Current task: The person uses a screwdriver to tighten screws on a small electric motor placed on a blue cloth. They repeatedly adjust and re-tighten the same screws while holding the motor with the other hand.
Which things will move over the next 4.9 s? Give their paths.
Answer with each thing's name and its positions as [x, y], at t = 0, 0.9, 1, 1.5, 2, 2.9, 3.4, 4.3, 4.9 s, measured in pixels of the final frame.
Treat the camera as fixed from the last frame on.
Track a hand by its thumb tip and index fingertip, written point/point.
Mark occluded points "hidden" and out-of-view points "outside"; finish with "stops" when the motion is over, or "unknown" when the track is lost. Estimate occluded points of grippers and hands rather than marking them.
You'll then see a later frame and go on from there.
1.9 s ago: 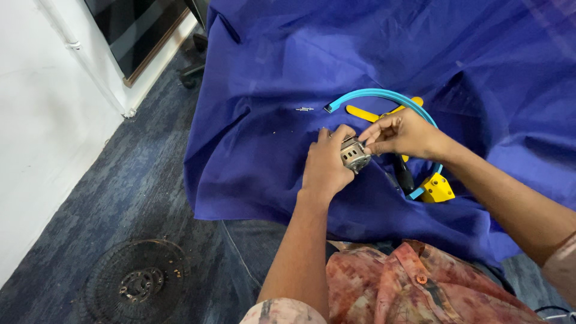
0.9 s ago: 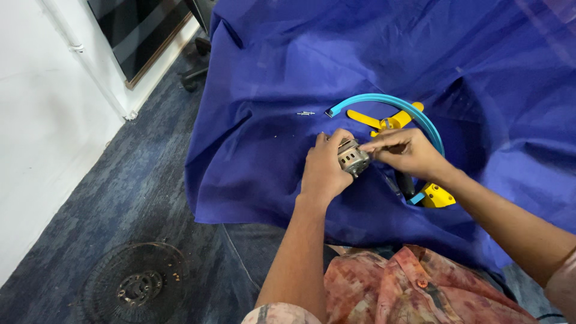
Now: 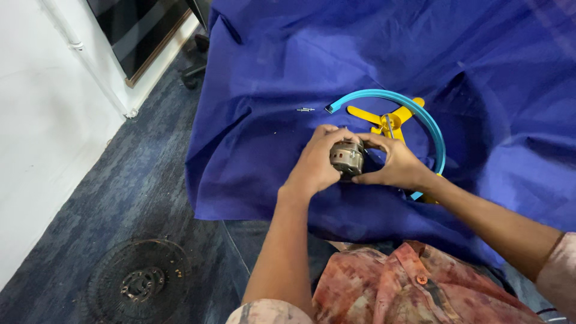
small metal electric motor: [347, 158] [350, 133] [344, 134] [345, 134] [338, 129] [326, 133] [329, 132] stops
black-handled screwdriver: [388, 177] [388, 177] [388, 177] [388, 177] [388, 177] [380, 140] [383, 153] [381, 152] [397, 131]
left hand: [338, 165]/[355, 139] [370, 137]/[342, 128] [359, 139]/[334, 126] [364, 136]/[336, 130] [345, 129]/[320, 125] [337, 140]/[317, 122] [339, 141]/[319, 123] [337, 144]/[318, 125] [336, 140]/[315, 127]
right hand: [357, 182]/[350, 138] [353, 154]/[367, 131] [350, 160]/[362, 133] [358, 175]/[356, 146] [383, 147]/[387, 140] [394, 144]/[394, 153] [397, 161]/[400, 162] [391, 165]/[397, 163] [420, 147]/[416, 138]

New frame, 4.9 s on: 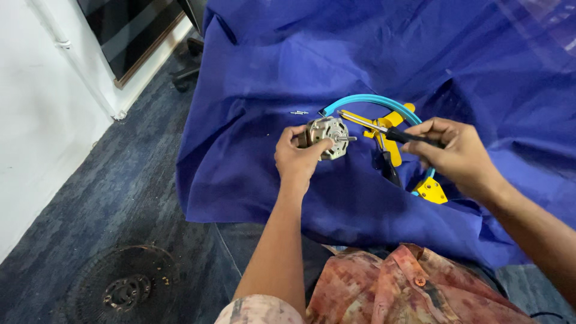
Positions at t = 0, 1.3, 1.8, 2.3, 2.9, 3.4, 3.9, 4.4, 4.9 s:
black-handled screwdriver: [389, 132] [379, 131] [380, 131] [384, 134] [383, 136] [377, 134] [377, 133] [378, 131] [376, 127]
left hand: [330, 142]/[309, 130] [338, 142]/[316, 129] [340, 144]/[319, 131] [342, 142]/[324, 130] [344, 145]/[320, 127] [342, 142]/[318, 125] stops
right hand: [410, 149]/[406, 140] [405, 140]/[403, 123] [401, 138]/[402, 122] [404, 141]/[409, 138] [402, 146]/[408, 141] [396, 136]/[399, 136] [396, 135]/[398, 137] [397, 135]/[401, 132] [399, 128]/[399, 120]

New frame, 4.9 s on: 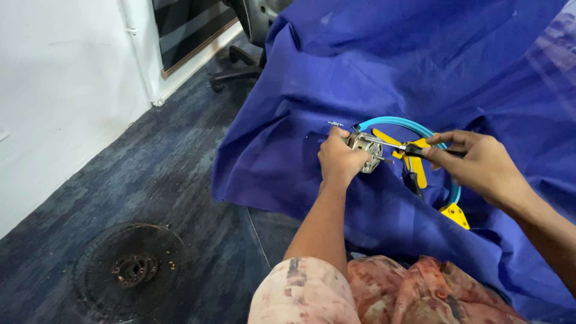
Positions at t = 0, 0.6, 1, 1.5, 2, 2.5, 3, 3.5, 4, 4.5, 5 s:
right hand: [432, 154]/[431, 148] [425, 166]/[431, 153] [424, 168]/[427, 155] [425, 163]/[430, 151] [427, 162]/[428, 156] [423, 166]/[425, 160] [418, 162]/[418, 159] [424, 169]/[425, 159] [418, 170]/[422, 157] [413, 177]/[419, 158] [422, 171]/[427, 164]

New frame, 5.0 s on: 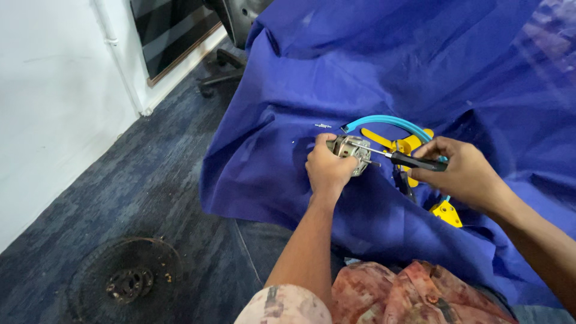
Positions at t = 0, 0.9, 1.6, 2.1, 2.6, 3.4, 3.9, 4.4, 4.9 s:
right hand: [413, 170]/[418, 163] [413, 172]/[421, 173] [408, 180]/[415, 157] [408, 171]/[423, 154] [416, 172]/[421, 166] [408, 177]/[414, 165] [413, 174]/[419, 150] [410, 177]/[414, 153] [414, 175]/[420, 158]

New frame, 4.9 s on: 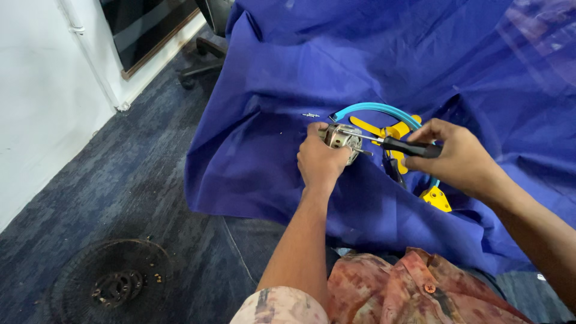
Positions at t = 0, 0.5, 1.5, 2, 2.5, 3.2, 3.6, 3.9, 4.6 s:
right hand: [406, 161]/[411, 144] [409, 156]/[415, 149] [405, 143]/[402, 144] [402, 166]/[396, 147] [401, 162]/[403, 140] [401, 152]/[401, 151] [403, 155]/[401, 157] [402, 157]/[405, 154] [402, 165]/[407, 149]

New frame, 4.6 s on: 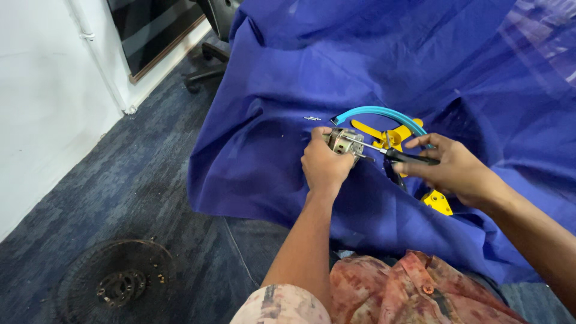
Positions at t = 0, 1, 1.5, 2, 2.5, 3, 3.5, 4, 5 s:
right hand: [404, 168]/[409, 152] [407, 167]/[411, 161] [404, 166]/[404, 182] [399, 161]/[395, 171] [398, 168]/[399, 154] [401, 174]/[402, 158] [400, 168]/[409, 154] [401, 177]/[408, 158] [408, 166]/[412, 150]

